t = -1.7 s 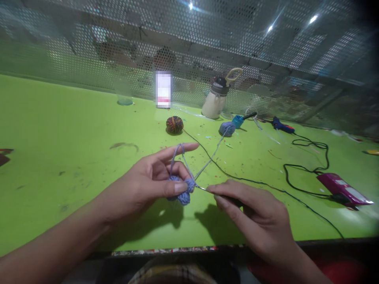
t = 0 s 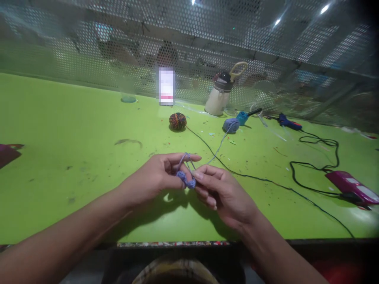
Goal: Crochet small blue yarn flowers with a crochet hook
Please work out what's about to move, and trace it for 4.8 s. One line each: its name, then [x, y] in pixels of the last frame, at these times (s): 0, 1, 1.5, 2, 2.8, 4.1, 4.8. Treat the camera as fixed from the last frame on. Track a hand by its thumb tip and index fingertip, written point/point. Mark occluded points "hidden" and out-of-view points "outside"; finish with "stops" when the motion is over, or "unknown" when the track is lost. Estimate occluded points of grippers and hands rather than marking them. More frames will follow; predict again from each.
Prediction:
blue crocheted flower: [187, 181] [195, 177] [199, 179] [199, 186] [197, 187] [189, 180] [194, 178]
crochet hook: [195, 170] [205, 161] [208, 168] [208, 172] [206, 173] [208, 179] [211, 174]
left hand: [192, 185]/[201, 160] [193, 181]/[202, 156] [199, 174]/[205, 160] [204, 188]/[207, 168] [208, 185]/[208, 168] [201, 181]/[198, 145] [208, 181]/[199, 149]
right hand: [192, 173]/[196, 183] [204, 166]/[205, 172] [206, 172]/[206, 178] [203, 175]/[210, 185] [203, 176]/[206, 188] [207, 185]/[196, 174] [210, 180]/[203, 173]

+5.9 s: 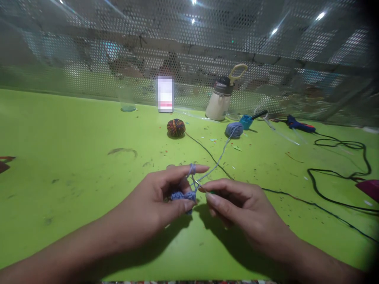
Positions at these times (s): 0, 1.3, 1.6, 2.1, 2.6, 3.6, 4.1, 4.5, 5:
blue crocheted flower: [184, 198] [178, 201] [186, 210] [182, 199] [181, 201] [179, 209] [176, 205] [183, 204] [182, 203]
crochet hook: [205, 190] [212, 194] [208, 185] [204, 192] [209, 183] [217, 191] [216, 191] [207, 185] [207, 187]
left hand: [199, 200]/[208, 170] [189, 189]/[187, 188] [202, 213]/[203, 173] [194, 204]/[190, 144] unknown
right hand: [206, 197]/[200, 195] [214, 201]/[210, 198] [210, 194]/[205, 190] [204, 199]/[193, 184] [209, 190]/[201, 175] [214, 197]/[202, 187] [214, 200]/[204, 189] [209, 194]/[200, 178] [208, 194]/[198, 179]

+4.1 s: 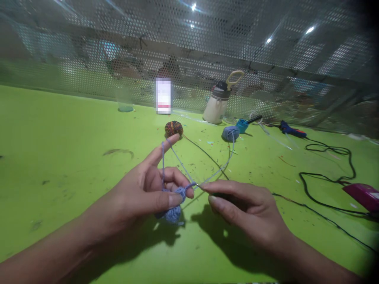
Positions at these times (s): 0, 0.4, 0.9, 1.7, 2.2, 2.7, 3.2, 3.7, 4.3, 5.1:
blue crocheted flower: [174, 207] [180, 207] [179, 205] [186, 196] [187, 197] [185, 199] [188, 201] [187, 195] [185, 189] [188, 196]
crochet hook: [213, 193] [204, 188] [204, 190] [205, 180] [205, 179] [201, 182] [203, 181] [208, 179] [207, 181] [203, 186]
left hand: [189, 197]/[172, 140] [195, 204]/[183, 148] [192, 206]/[185, 149] [193, 204]/[183, 148] [191, 197]/[181, 150] [193, 206]/[186, 154] [194, 209]/[185, 159] [194, 202]/[188, 159] [190, 186]/[185, 154] [193, 198]/[181, 151]
right hand: [211, 203]/[201, 191] [206, 196]/[197, 181] [205, 196]/[195, 181] [206, 188]/[199, 181] [206, 186]/[198, 178] [203, 188]/[198, 186] [205, 188]/[201, 190] [206, 186]/[205, 188] [205, 188]/[203, 191] [203, 192]/[195, 180]

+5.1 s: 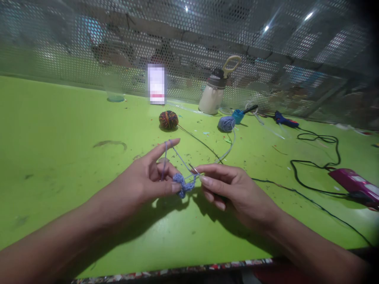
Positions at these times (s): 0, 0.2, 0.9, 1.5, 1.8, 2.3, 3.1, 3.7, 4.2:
blue crocheted flower: [184, 185] [184, 189] [182, 185] [182, 186] [182, 189] [185, 189] [177, 189] [176, 198] [168, 188]
crochet hook: [199, 174] [198, 177] [199, 179] [202, 180] [202, 180] [202, 182] [198, 178] [196, 181] [194, 181]
left hand: [188, 186]/[176, 141] [188, 190]/[172, 137] [187, 184]/[171, 139] [187, 186]/[173, 140] [186, 189]/[175, 140] [188, 189]/[176, 139] [193, 186]/[175, 141] [197, 180]/[175, 140] [185, 182]/[179, 130]
right hand: [199, 180]/[190, 170] [199, 183]/[189, 171] [199, 185]/[188, 177] [205, 187]/[193, 181] [205, 186]/[193, 179] [204, 187]/[191, 180] [198, 183]/[187, 173] [195, 187]/[185, 176] [192, 185]/[183, 179]

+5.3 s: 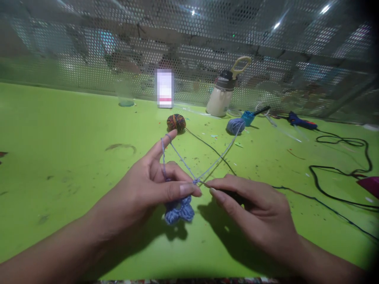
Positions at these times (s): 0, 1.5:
blue crocheted flower: [179, 209] [179, 194]
crochet hook: [212, 189] [202, 189]
left hand: [202, 189]/[170, 137] [208, 208]/[187, 137]
right hand: [213, 192]/[206, 192] [200, 195]/[191, 188]

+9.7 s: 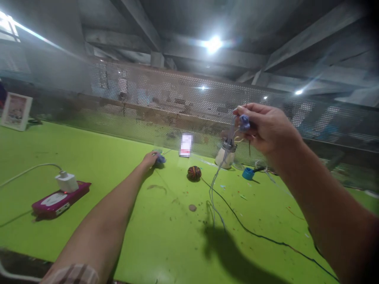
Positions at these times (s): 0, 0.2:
blue crocheted flower: [245, 123] [220, 157]
left hand: [160, 148]/[160, 148] [166, 141]/[166, 141]
right hand: [233, 107]/[235, 113] [207, 143]/[207, 147]

